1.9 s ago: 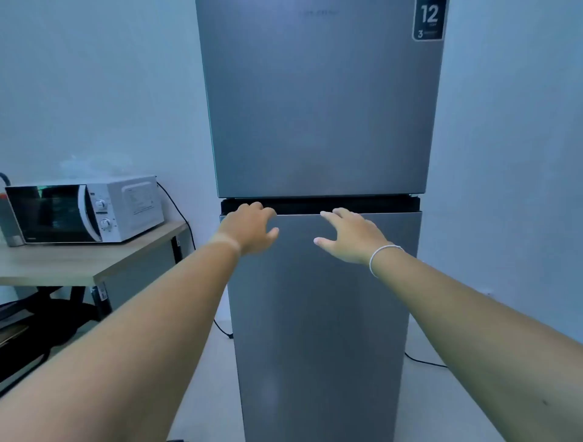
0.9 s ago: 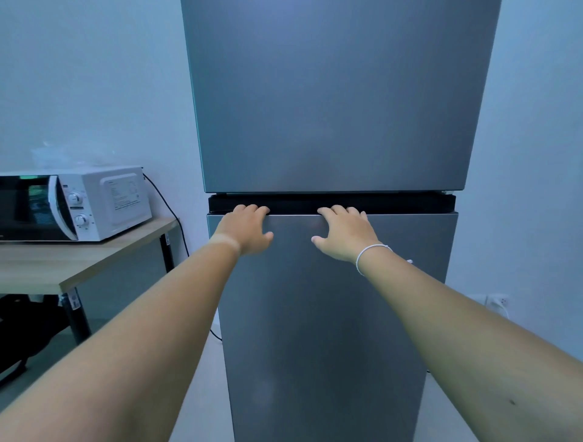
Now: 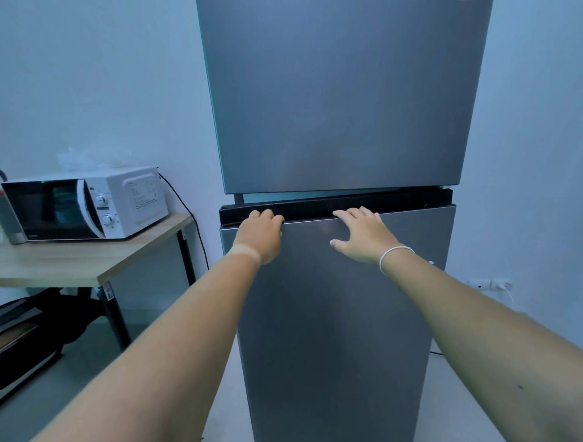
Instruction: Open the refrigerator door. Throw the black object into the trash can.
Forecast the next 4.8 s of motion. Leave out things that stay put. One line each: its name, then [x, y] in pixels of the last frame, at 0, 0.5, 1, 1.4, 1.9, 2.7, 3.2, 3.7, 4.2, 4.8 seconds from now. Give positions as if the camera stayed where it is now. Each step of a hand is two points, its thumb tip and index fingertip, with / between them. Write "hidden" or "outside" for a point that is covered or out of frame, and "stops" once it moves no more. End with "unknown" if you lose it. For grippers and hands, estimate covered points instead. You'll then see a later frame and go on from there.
gray lower refrigerator door: [339, 333] [349, 359] [383, 383] [393, 403] [452, 420] [497, 395] [497, 386] [513, 387] stops
left hand: [276, 228]/[278, 217] [313, 254]/[319, 234] [385, 258]/[402, 256] [500, 275]/[506, 283] outside outside outside outside [478, 335]/[430, 264] [327, 320]/[314, 283]
right hand: [332, 238]/[335, 210] [356, 263]/[370, 221] [427, 294]/[437, 248] [539, 358]/[511, 312] outside outside outside outside [572, 378]/[570, 301] [375, 338]/[381, 302]

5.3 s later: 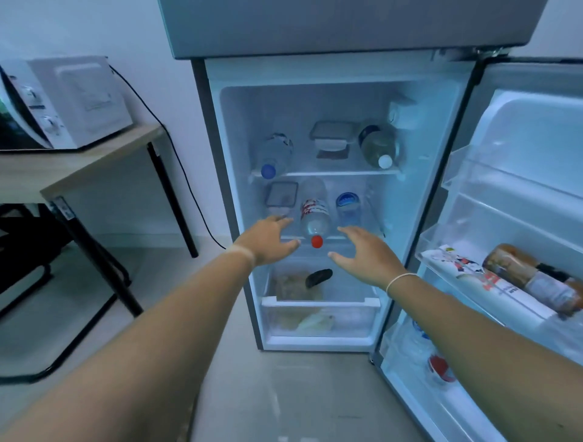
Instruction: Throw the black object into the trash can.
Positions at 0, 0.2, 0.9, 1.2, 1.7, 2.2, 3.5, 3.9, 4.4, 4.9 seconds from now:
black oblong object: [319, 278] [319, 278] [319, 278] [319, 278] [319, 278] [319, 276] [205, 321] [146, 363] [134, 392] hidden
left hand: [299, 241]/[293, 217] [302, 237]/[294, 216] [296, 269]/[291, 257] [306, 274]/[301, 266] [312, 280]/[310, 275] [313, 283]/[306, 276] [187, 327]/[192, 324] [122, 376]/[129, 370] [108, 392]/[110, 387] [144, 346]/[145, 343]
right hand: [329, 252]/[338, 225] [327, 249]/[338, 223] [320, 276]/[332, 261] [319, 277]/[329, 268] [320, 276]/[328, 267] [324, 273]/[329, 264] [218, 316]/[219, 312] [162, 355]/[163, 349] [148, 367]/[152, 358] [178, 334]/[180, 327]

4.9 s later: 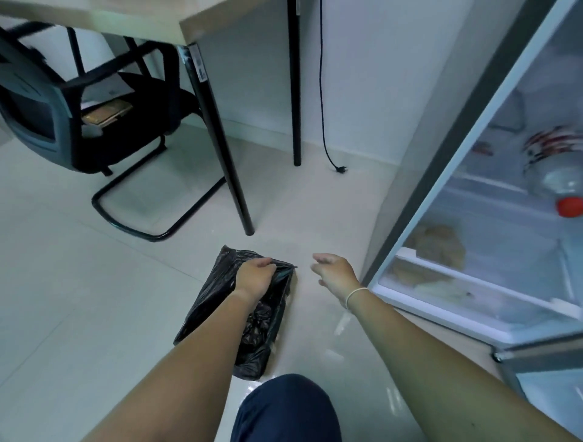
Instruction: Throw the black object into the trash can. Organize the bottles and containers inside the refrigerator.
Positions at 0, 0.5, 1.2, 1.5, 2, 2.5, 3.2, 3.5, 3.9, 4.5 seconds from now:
left hand: [274, 266]/[271, 260] [412, 233]/[397, 221] [574, 190]/[543, 169] [557, 143]/[529, 124] outside outside outside outside outside outside
right hand: [313, 266]/[312, 256] [468, 250]/[463, 235] outside outside outside outside outside outside outside outside

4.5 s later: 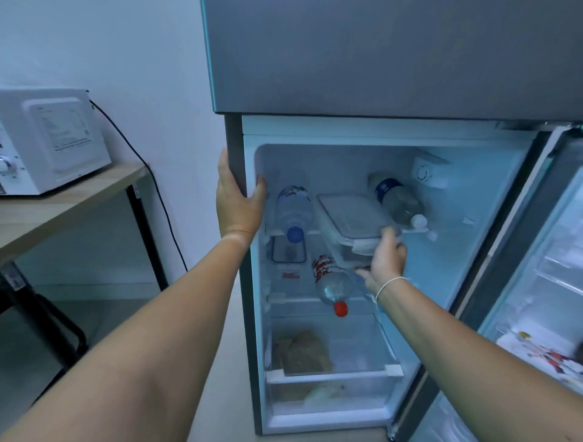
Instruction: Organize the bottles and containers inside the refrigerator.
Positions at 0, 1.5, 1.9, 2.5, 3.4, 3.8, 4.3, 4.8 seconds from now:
clear container with gray lid: [355, 228] [296, 250] [291, 249] [288, 250] [293, 250] stops
large clear bottle with red cap and red-white label: [330, 275] [330, 275] [330, 275] [330, 275] [330, 271] [331, 272] [335, 276] [347, 290]
left hand: [262, 173]/[227, 148] [264, 216]/[235, 189] [263, 215]/[234, 190] [263, 215]/[233, 190] [261, 218]/[236, 192] [260, 218]/[237, 194] [259, 219]/[236, 196] [264, 220]/[236, 194]
right hand: [380, 229]/[383, 234] [307, 236]/[317, 249] [304, 235]/[313, 244] [299, 247]/[300, 247] [333, 278]/[344, 276] [320, 300]/[336, 304] [332, 312]/[335, 314] [345, 335]/[353, 336]

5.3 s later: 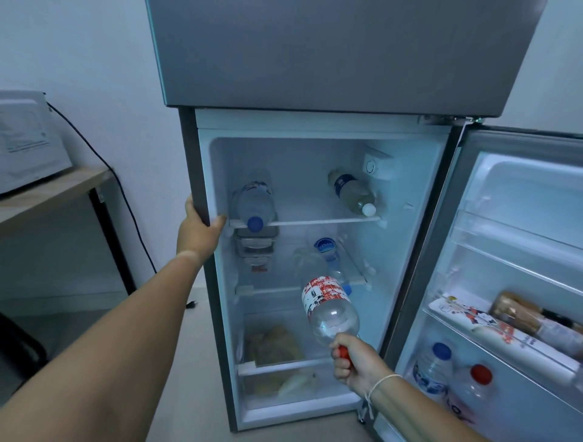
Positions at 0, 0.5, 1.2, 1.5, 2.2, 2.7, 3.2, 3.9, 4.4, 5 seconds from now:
large clear bottle with red cap and red-white label: [324, 297] [354, 290] [356, 237] [342, 227] [315, 206] [294, 197] stops
clear bottle with light blue cap and blue label: [329, 256] [329, 256] [329, 256] [329, 256] [329, 256] hidden hidden [330, 257] [331, 254] [343, 268]
left hand: [223, 211]/[196, 194] [222, 213]/[198, 203] [224, 216]/[200, 207] [223, 217]/[199, 208] [223, 217]/[199, 204] [222, 216]/[203, 209] [222, 217]/[203, 210] [222, 220]/[205, 214] [223, 220]/[197, 212] [224, 222]/[203, 220]
right hand: [329, 349]/[340, 346] [363, 359]/[377, 359] [360, 298]/[374, 298] [340, 276]/[352, 275] [313, 240]/[321, 238] [289, 215]/[293, 224] [309, 207]/[303, 223] [322, 274]/[345, 267] [318, 270]/[347, 256] [341, 273]/[358, 274]

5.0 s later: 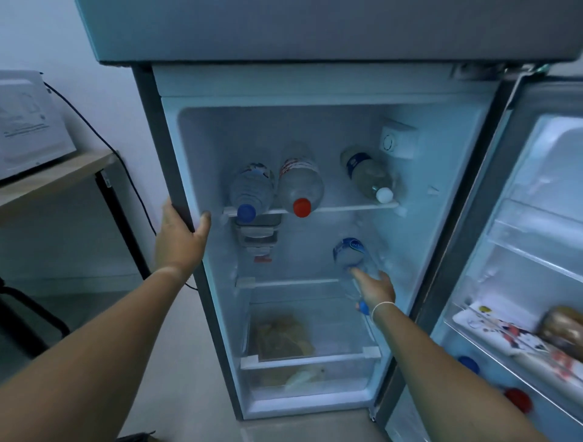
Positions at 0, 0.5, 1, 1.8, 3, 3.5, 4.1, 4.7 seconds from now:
clear bottle with light blue cap and blue label: [353, 262] [382, 290] [415, 292] [352, 204] [333, 180] stops
left hand: [208, 210]/[186, 208] [197, 214]/[182, 203] [192, 220]/[163, 187] [194, 209]/[198, 171] [210, 171]/[188, 171] [210, 168]/[191, 171] stops
right hand: [350, 269]/[371, 269] [380, 286]/[390, 294] [415, 276]/[418, 278] [346, 193]/[364, 206] [331, 173]/[351, 182] [328, 173]/[345, 183] [329, 176]/[341, 181] [345, 185]/[363, 187]

